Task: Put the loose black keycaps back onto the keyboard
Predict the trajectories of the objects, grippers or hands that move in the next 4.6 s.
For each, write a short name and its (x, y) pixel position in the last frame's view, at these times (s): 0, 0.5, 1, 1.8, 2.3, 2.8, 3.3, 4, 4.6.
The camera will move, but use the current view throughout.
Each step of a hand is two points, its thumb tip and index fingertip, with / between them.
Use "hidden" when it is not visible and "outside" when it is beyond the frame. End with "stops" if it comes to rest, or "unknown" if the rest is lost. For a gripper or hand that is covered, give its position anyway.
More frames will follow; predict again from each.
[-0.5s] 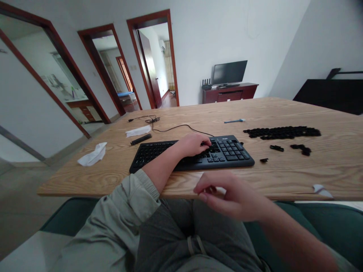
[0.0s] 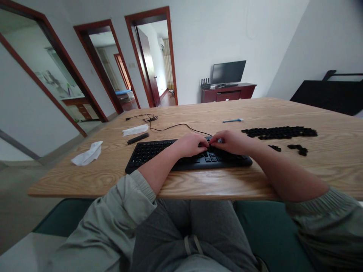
left hand: (205, 149)/(208, 149) (199, 145)/(207, 146) (158, 126)/(160, 126) (145, 130)/(147, 129) (146, 130)/(148, 130) stops
right hand: (213, 146)/(208, 149) (210, 151)/(207, 149) (211, 151)/(209, 146) (213, 152)/(209, 148) (212, 153)/(207, 152) (214, 152)/(210, 147) (218, 156)/(207, 152) (221, 156)/(209, 148) (251, 141)/(241, 136)

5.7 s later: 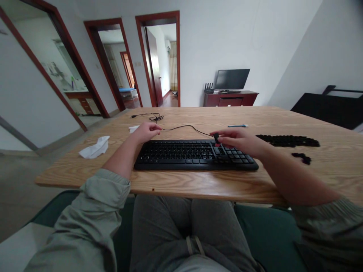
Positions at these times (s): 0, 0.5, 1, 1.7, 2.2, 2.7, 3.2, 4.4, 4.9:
wide black keycap: (216, 137) (206, 138) (180, 131) (140, 146) (138, 148) (138, 150) (142, 151) (141, 154) (142, 158)
left hand: (161, 133)/(162, 131) (198, 148)/(200, 139) (178, 136)/(178, 130) (139, 146)/(145, 144) (138, 149)/(143, 146) (139, 150)/(142, 147) (142, 154)/(146, 152) (143, 155)/(145, 154) (143, 159)/(146, 158)
right hand: (217, 139)/(209, 136) (207, 141)/(205, 144) (207, 144)/(202, 141) (207, 148)/(205, 149) (205, 150)/(205, 151) (206, 151)/(205, 152) (206, 153)/(205, 154) stops

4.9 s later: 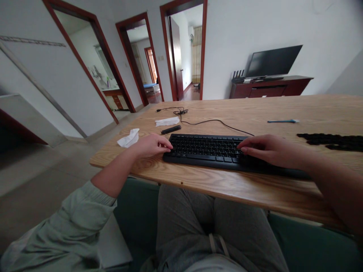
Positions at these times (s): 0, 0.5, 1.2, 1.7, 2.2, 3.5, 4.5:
left hand: (170, 151)/(173, 150) (169, 152)/(173, 152) (168, 150)/(173, 152) (170, 144)/(173, 143) (170, 146)/(173, 147) (237, 150)/(242, 150) (237, 151)/(243, 152)
right hand: (241, 152)/(238, 152) (241, 152)/(237, 152) (243, 151)/(239, 150) (261, 135)/(257, 135) (331, 115)/(323, 111) (265, 150)/(253, 147) (254, 153)/(244, 150)

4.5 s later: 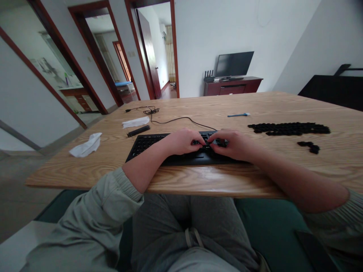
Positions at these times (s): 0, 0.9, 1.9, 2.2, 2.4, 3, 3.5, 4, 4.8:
small black keycap: (206, 144) (205, 144) (190, 143) (183, 129) (183, 121) (193, 131) (204, 136) stops
left hand: (199, 147)/(205, 148) (199, 146)/(203, 146) (185, 145)/(189, 142) (183, 133)/(185, 130) (181, 124)/(187, 118) (191, 134)/(195, 132) (203, 138)/(202, 136) (198, 139)/(202, 138) (198, 139)/(199, 142)
right hand: (213, 147)/(206, 145) (212, 146)/(205, 144) (198, 143)/(191, 143) (186, 125)/(186, 126) (206, 112)/(206, 112) (216, 118)/(215, 121) (209, 137)/(202, 137) (210, 138)/(206, 140) (209, 141)/(205, 143)

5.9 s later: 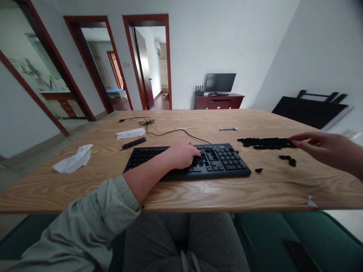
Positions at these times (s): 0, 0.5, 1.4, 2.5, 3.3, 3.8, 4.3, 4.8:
small black keycap: hidden hidden (197, 136) (130, 137) (138, 139) (142, 141) (135, 148) (137, 151)
left hand: (191, 156)/(201, 158) (190, 150)/(199, 152) (197, 142)/(197, 135) (131, 135)/(129, 135) unknown
right hand: (294, 142)/(290, 143) (249, 156)/(244, 152) (199, 135)/(201, 134) (191, 147)/(192, 147) (191, 151)/(192, 154) (193, 154)/(193, 156) (192, 156)/(193, 158) (192, 157)/(193, 159)

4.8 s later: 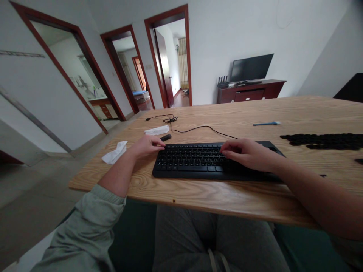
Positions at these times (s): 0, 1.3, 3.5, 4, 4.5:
small bunch of black keycaps: (360, 161) (360, 161) hidden (317, 150) (240, 123)
left hand: (164, 149)/(165, 148) (163, 149)/(165, 150) (176, 131)/(181, 133) (180, 133)/(185, 136) (231, 134)/(231, 122)
right hand: (223, 155)/(223, 157) (223, 155)/(224, 158) (320, 153)/(323, 157) (309, 154)/(307, 155) (242, 119)/(240, 120)

